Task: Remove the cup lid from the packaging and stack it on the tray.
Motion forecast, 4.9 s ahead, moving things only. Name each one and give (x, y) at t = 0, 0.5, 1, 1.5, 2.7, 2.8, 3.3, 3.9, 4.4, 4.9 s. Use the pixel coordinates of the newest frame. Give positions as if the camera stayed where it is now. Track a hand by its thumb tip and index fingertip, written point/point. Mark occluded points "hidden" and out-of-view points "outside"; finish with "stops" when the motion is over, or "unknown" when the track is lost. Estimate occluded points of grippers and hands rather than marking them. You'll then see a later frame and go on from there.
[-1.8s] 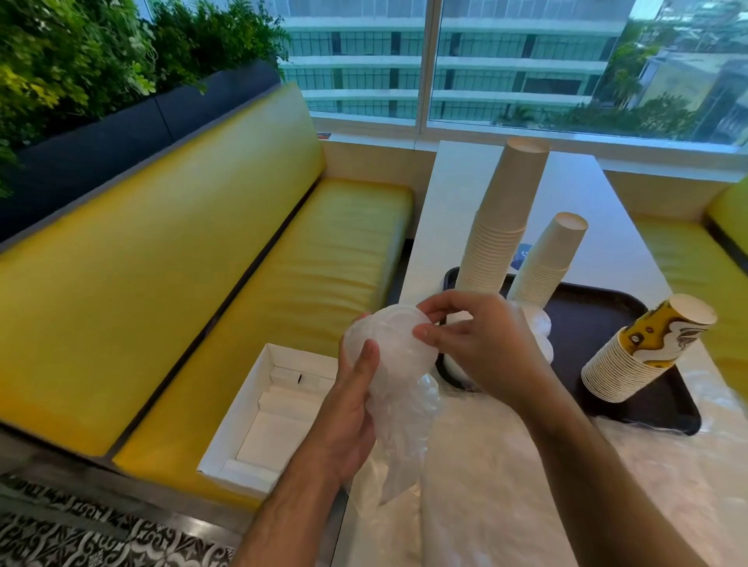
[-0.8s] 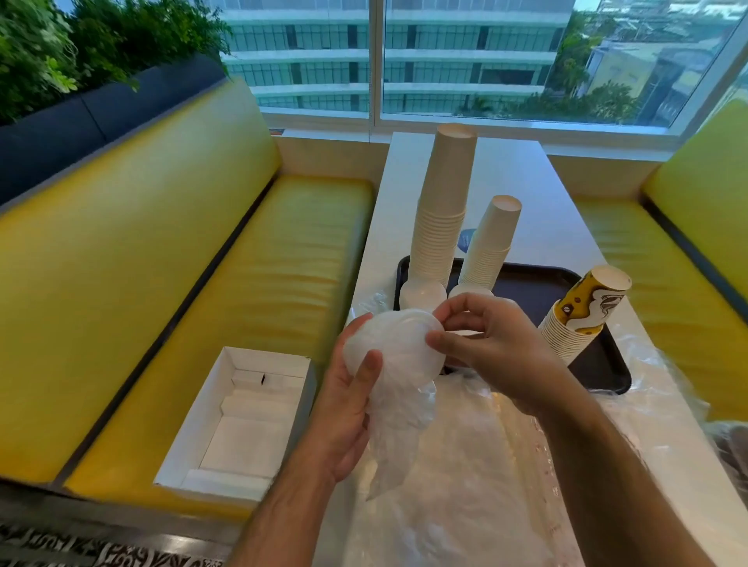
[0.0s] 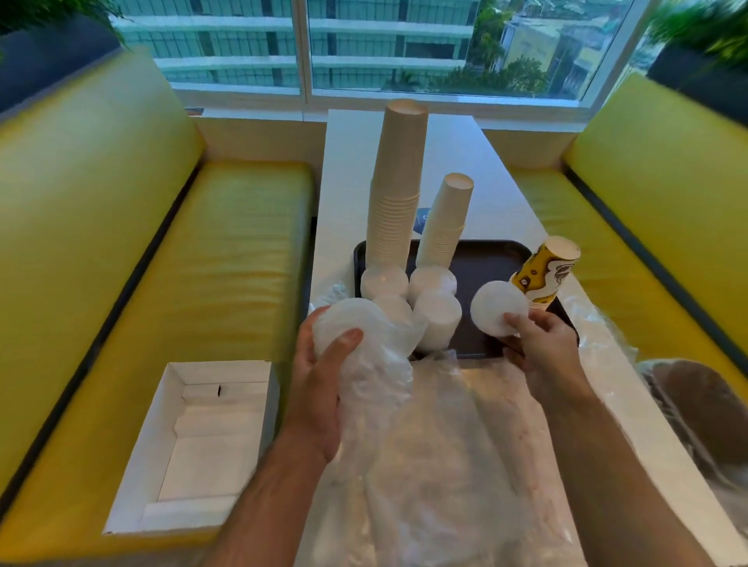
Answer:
clear plastic sleeve of cup lids: (365, 368) (417, 367) (434, 361) (431, 362) (408, 351) (408, 351) (409, 354) (416, 364) (424, 359) (451, 357)
white plastic cup lid: (499, 309) (492, 322) (471, 333) (468, 334) hidden hidden hidden hidden hidden hidden
white plastic cup lid: hidden hidden hidden hidden hidden hidden hidden (446, 329) (458, 300) (507, 299)
left hand: (361, 335)/(342, 305) (418, 336)/(395, 309) (433, 333)/(408, 308) (429, 335)/(403, 307) (388, 322)/(386, 289) (388, 321)/(387, 289) (405, 328)/(398, 295) (400, 329)/(402, 306) (428, 336)/(395, 295) (460, 317)/(424, 284)
right hand: (505, 311)/(515, 307) (500, 323)/(513, 317) (479, 332)/(486, 327) (473, 333)/(478, 322) (432, 321)/(423, 294) (432, 323)/(425, 296) (438, 330)/(436, 304) (449, 333)/(446, 309) (455, 305)/(461, 264) (486, 324)/(466, 281)

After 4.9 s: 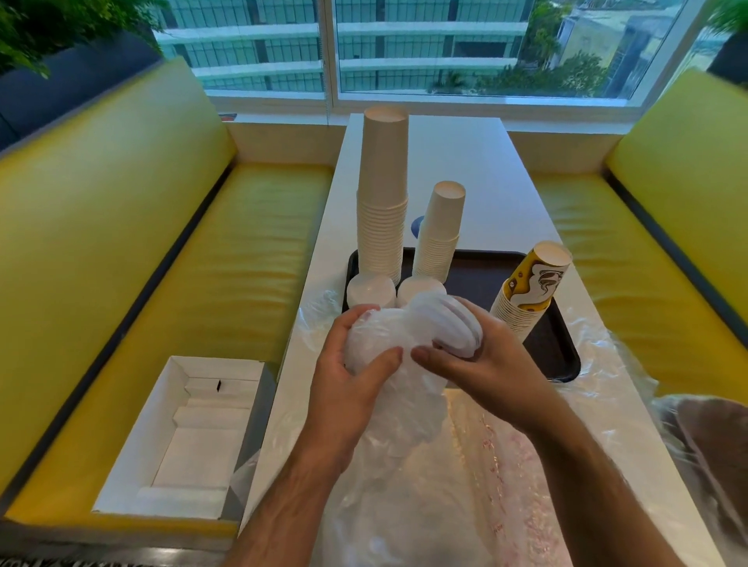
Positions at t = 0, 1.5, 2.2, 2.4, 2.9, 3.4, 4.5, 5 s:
clear plastic sleeve of cup lids: (392, 380) (376, 371) (376, 372) (380, 376) (373, 369) (366, 380) (380, 387) (389, 375)
white plastic cup lid: (446, 324) (456, 346) (455, 346) (449, 348) hidden hidden hidden hidden
white plastic cup lid: hidden hidden hidden hidden hidden hidden (413, 336) (417, 322)
left hand: (404, 339)/(372, 301) (378, 345)/(355, 308) (377, 344)/(355, 308) (392, 346)/(361, 304) (362, 329)/(368, 303) (350, 335)/(364, 313) (404, 363)/(378, 314) (402, 345)/(382, 301)
right hand: (414, 351)/(420, 300) (440, 364)/(459, 345) (441, 365)/(457, 343) (444, 321)/(437, 311) (395, 341)/(390, 313) (396, 350)/(395, 323) (397, 379)/(407, 321) (418, 348)/(415, 306)

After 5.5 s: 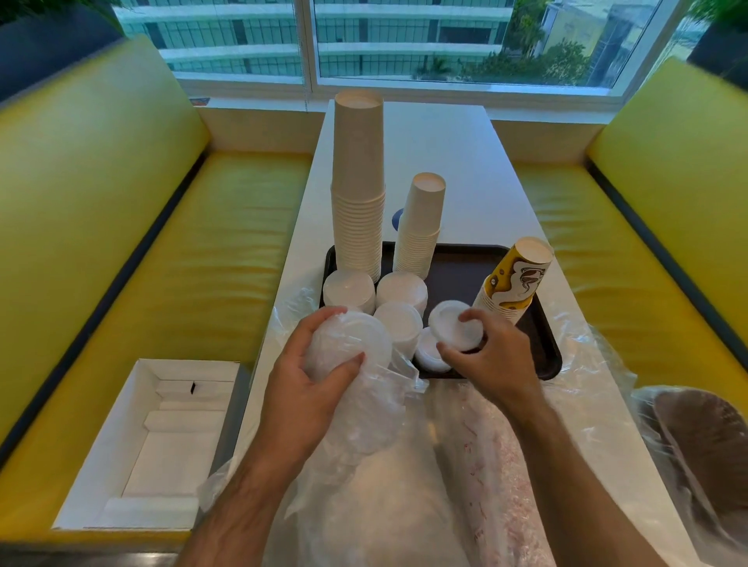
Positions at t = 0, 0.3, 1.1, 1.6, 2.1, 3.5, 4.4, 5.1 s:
clear plastic sleeve of cup lids: (362, 386) (357, 389) (356, 393) (357, 391) (348, 384) (336, 405) (362, 387) (361, 384)
white plastic cup lid: (456, 325) (442, 343) (438, 343) hidden hidden hidden hidden hidden
white plastic cup lid: hidden hidden hidden hidden hidden (380, 349) (399, 338) (445, 333)
left hand: (367, 352)/(345, 306) (356, 356)/(339, 309) (356, 362)/(336, 315) (380, 374)/(356, 312) (370, 380)/(345, 315) (357, 384)/(332, 329) (380, 360)/(359, 312) (361, 353)/(350, 313)
right hand: (438, 347)/(460, 317) (428, 360)/(446, 332) (420, 362)/(442, 329) (388, 342)/(379, 316) (365, 354)/(370, 328) (361, 398)/(382, 310) (402, 361)/(400, 332) (430, 351)/(448, 327)

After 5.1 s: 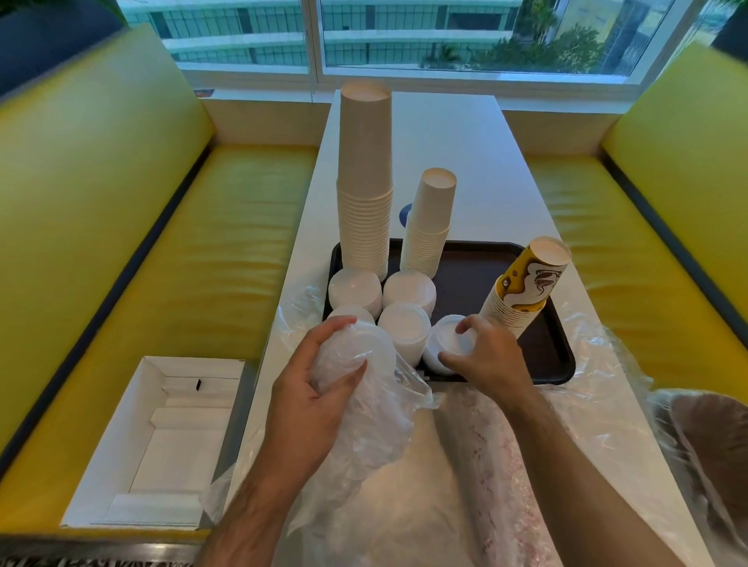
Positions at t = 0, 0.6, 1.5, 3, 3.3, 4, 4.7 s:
clear plastic sleeve of cup lids: (367, 395) (367, 397) (363, 404) (363, 432) (378, 424) (374, 418) (366, 414)
white plastic cup lid: hidden hidden hidden (400, 360) (407, 356) (460, 333) (449, 339)
left hand: (367, 361)/(356, 320) (366, 363)/(355, 319) (382, 391)/(365, 331) (372, 398)/(359, 341) (393, 402)/(375, 340) (370, 380)/(367, 341) (363, 376)/(354, 334)
right hand: (438, 354)/(457, 329) (432, 363)/(446, 334) (382, 376)/(385, 336) (386, 406)/(402, 336) (408, 384)/(406, 337) (442, 352)/(464, 316) (432, 359)/(450, 326)

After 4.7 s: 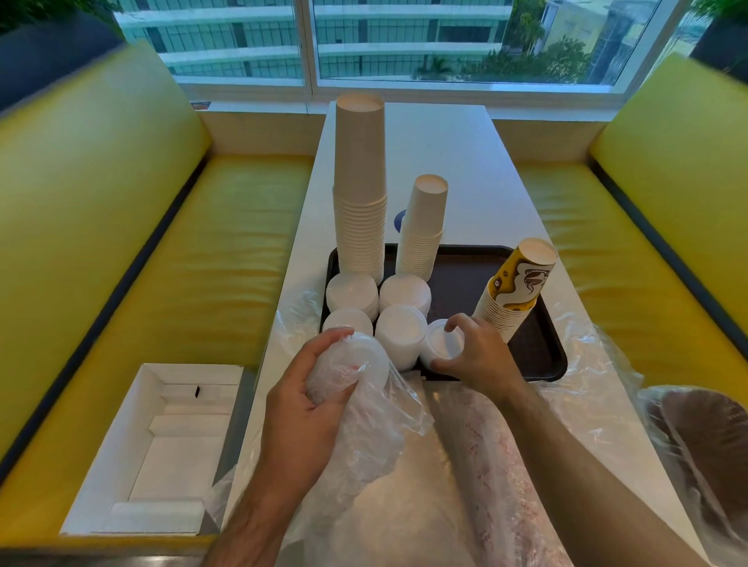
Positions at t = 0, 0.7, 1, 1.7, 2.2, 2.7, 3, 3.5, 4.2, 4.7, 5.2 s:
clear plastic sleeve of cup lids: (365, 407) (363, 407) (366, 401) (360, 409) (359, 417) (373, 426) (381, 424) (372, 406) (371, 399) (372, 391) (371, 402)
white plastic cup lid: hidden hidden hidden hidden (396, 341) (402, 350) (410, 349) (457, 326) (447, 333) hidden hidden
left hand: (361, 371)/(352, 331) (366, 377)/(348, 325) (372, 376)/(356, 319) (328, 359)/(348, 332) (341, 367)/(349, 331) (365, 384)/(364, 339) (378, 384)/(376, 334) (353, 365)/(350, 322) (352, 359)/(352, 321) (347, 347)/(361, 321) (348, 355)/(356, 337)
right hand: (428, 359)/(445, 326) (428, 329)/(433, 303) (374, 369)/(371, 325) (380, 374)/(381, 339) (396, 345)/(403, 315) (393, 380)/(394, 340) (402, 377)/(403, 340) (436, 346)/(456, 314) (429, 357)/(446, 321) (393, 345)/(391, 310) (384, 354)/(386, 330)

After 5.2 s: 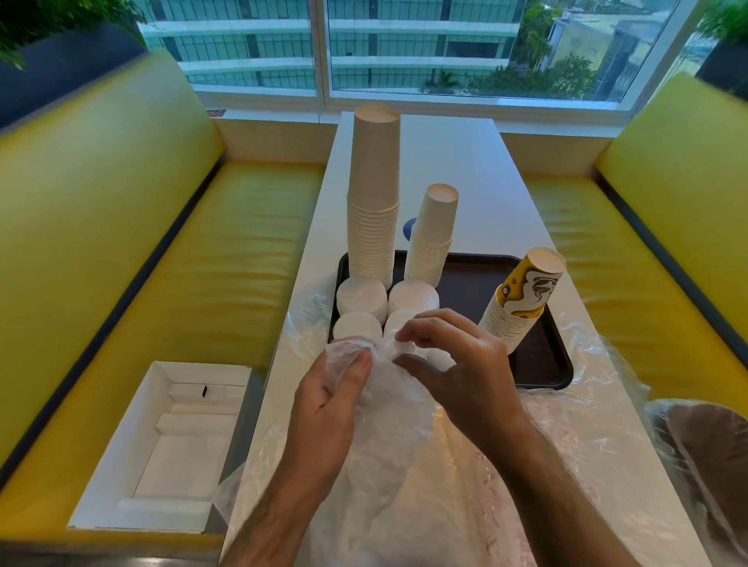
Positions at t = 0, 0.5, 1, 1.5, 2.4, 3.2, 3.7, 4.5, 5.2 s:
clear plastic sleeve of cup lids: (383, 400) (381, 405) (381, 413) (379, 422) (373, 413) (383, 410) (388, 428) (385, 422) (349, 414)
white plastic cup lid: hidden hidden (405, 347) (407, 366) (457, 336) (458, 334) (459, 332) hidden hidden
white plastic cup lid: hidden hidden hidden hidden (369, 364) (377, 357) (415, 394) (457, 333) (450, 333)
left hand: (363, 353)/(370, 337) (356, 359)/(366, 344) (358, 367)/(364, 346) (371, 373)/(364, 350) (363, 368)/(354, 349) (365, 360)/(366, 341) (390, 380)/(397, 357) (372, 382)/(380, 357) (322, 333)/(371, 341)
right hand: (397, 354)/(398, 331) (397, 361)/(394, 334) (409, 341)/(420, 310) (389, 407)/(410, 329) (440, 356)/(458, 323) (413, 353)/(406, 326) (396, 419)/(384, 363) (440, 356)/(455, 327) (408, 382)/(396, 368)

